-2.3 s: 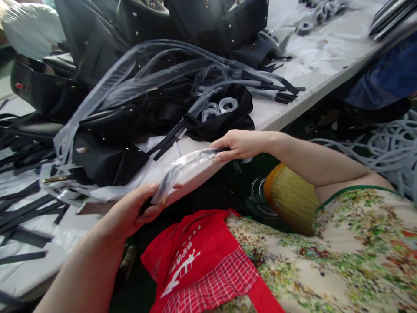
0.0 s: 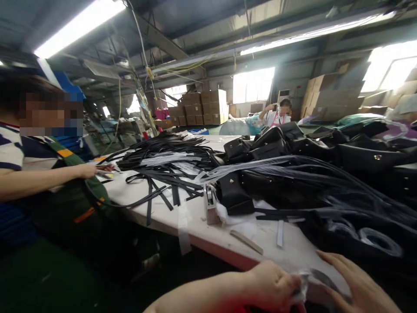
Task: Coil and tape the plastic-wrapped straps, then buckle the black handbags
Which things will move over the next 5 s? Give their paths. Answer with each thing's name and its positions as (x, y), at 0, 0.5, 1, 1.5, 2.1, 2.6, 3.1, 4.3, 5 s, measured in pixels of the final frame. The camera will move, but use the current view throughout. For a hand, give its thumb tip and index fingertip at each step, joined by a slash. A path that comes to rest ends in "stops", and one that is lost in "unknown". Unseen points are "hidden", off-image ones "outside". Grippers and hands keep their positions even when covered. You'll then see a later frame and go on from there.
plastic-wrapped black strap: (308, 280) (303, 270) (264, 230) (279, 271) (261, 311) outside (243, 311) hidden (249, 312)
left hand: (303, 275)/outside (297, 274)/(283, 277) (256, 203)/(270, 216) (278, 262)/(269, 287) (258, 283)/(259, 270) (240, 290)/(248, 297) (241, 282)/(249, 290) unknown
right hand: (323, 286)/(316, 259) (319, 279)/(318, 288) (275, 283)/(268, 294) (291, 274)/(297, 279) (262, 309)/(267, 310) (249, 243)/(247, 242) (249, 242)/(249, 244) (248, 231)/(250, 233) (255, 285)/(248, 275)

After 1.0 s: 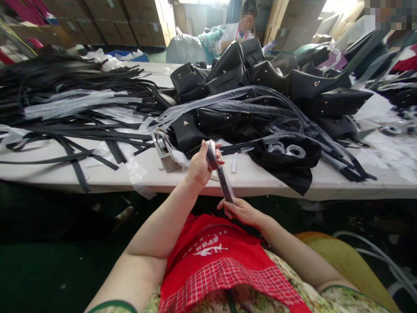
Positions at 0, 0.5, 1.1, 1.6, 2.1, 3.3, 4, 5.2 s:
plastic-wrapped black strap: (216, 165) (229, 191) (215, 219) (201, 229) (202, 224) hidden (205, 224) (209, 222)
left hand: (207, 141)/(223, 151) (228, 185)/(220, 203) (211, 205)/(214, 195) (198, 213)/(205, 214) (199, 208)/(206, 210) unknown
right hand: (225, 200)/(220, 207) (238, 189)/(241, 190) (215, 218)/(219, 216) (206, 177)/(205, 177) (206, 177)/(207, 178) (205, 169)/(207, 170) (210, 206)/(205, 201) (216, 222)/(221, 227)

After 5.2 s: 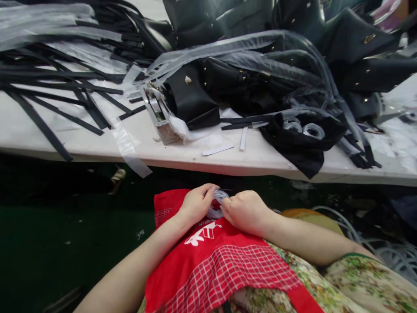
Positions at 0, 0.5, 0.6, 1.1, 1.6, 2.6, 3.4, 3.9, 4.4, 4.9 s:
plastic-wrapped black strap: (217, 204) (222, 209) (223, 210) (228, 215) (237, 210) (229, 210) (186, 189) (174, 191) (164, 178) (165, 183)
small paper strip: hidden hidden hidden (223, 193) (236, 189) (234, 208) (185, 187) (173, 189) (166, 179) (166, 184)
piece of clear tape: hidden hidden hidden hidden hidden hidden hidden (158, 123) (166, 136) (168, 138)

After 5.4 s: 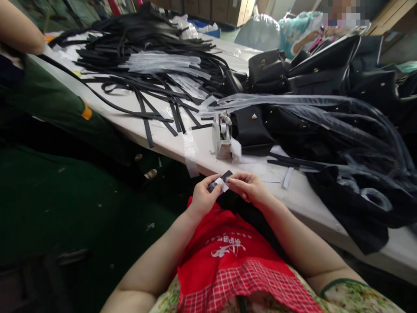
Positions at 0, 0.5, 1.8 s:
plastic-wrapped black strap: (220, 183) (224, 182) (240, 195)
left hand: (223, 185)/(222, 177) (227, 185)/(225, 177) (246, 215)/(256, 207)
right hand: (230, 179)/(228, 183) (227, 188)/(231, 197) (254, 203)/(251, 200)

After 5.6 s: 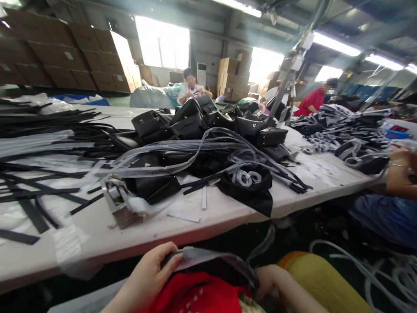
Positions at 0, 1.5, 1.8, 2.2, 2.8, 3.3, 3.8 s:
plastic-wrapped black strap: (212, 257) (205, 227) (193, 233) (194, 219) (177, 221) (180, 223) (198, 233)
right hand: (259, 294)/(255, 284) (212, 222)/(208, 211) unknown

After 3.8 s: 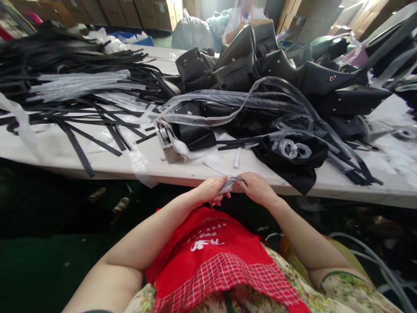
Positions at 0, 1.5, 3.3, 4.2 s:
plastic-wrapped black strap: (229, 184) (214, 217) hidden (213, 217)
small paper strip: hidden (211, 164) (215, 161) (235, 201)
left hand: (228, 176)/(228, 197) (213, 204)/(220, 207) unknown
right hand: (235, 181)/(237, 186) (215, 170)/(217, 171) (221, 158)/(219, 161) (223, 194)/(218, 187)

